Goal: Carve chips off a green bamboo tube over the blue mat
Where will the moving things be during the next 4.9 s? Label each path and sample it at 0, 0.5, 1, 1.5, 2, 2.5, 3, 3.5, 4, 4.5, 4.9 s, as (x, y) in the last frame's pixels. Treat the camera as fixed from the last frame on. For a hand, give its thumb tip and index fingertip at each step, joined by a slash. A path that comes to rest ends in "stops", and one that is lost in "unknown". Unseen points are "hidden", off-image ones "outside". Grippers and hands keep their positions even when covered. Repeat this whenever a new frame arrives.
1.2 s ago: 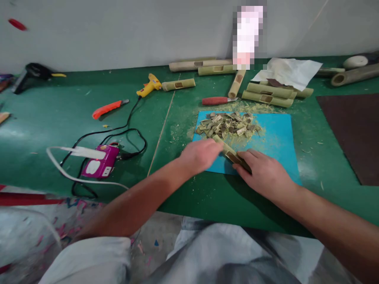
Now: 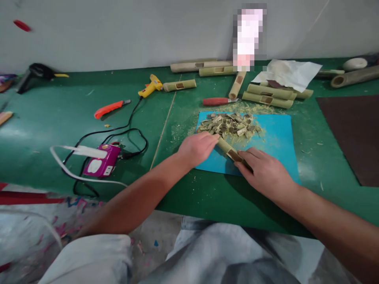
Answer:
right hand: (237, 163)/(238, 159) (238, 162)/(238, 159) (239, 164)/(244, 164) (238, 164)/(244, 166) stops

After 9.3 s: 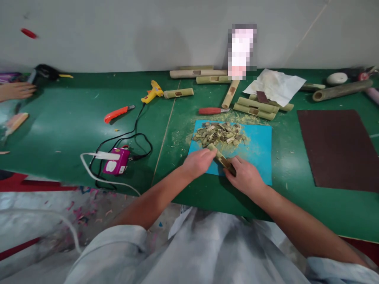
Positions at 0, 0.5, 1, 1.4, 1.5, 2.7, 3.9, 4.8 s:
left hand: (213, 157)/(217, 151) (212, 154)/(215, 148) (215, 157)/(217, 152) (213, 154)/(215, 149) (214, 155)/(216, 151) (215, 155)/(217, 152) (208, 153)/(213, 146) (199, 138)/(202, 136)

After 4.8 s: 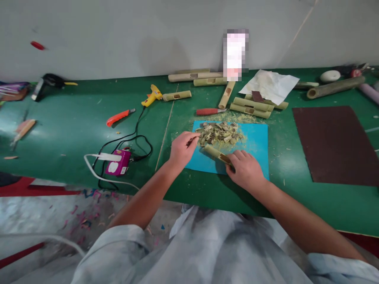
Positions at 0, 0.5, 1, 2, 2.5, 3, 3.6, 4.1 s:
green bamboo tube with rectangular slot: (219, 155) (222, 156) (222, 156) (223, 156) (223, 157) (222, 158) (222, 157) (228, 157)
small piece of brown sandpaper: (191, 141) (192, 143) (197, 144) (197, 151) (198, 152) (197, 148) (196, 147) (198, 153)
left hand: (197, 138)/(200, 135) (201, 143)/(198, 144) (203, 145)/(202, 139) (202, 152)/(203, 151) (203, 158)/(198, 151) (201, 151)/(202, 145) (200, 147)/(199, 147) (203, 154)/(205, 154)
right hand: (229, 164)/(229, 162) (232, 161)/(229, 157) (231, 160)/(228, 154) (231, 161)/(227, 156) (230, 163)/(226, 157) (229, 162)/(226, 157) (226, 162)/(226, 154) (210, 159)/(214, 153)

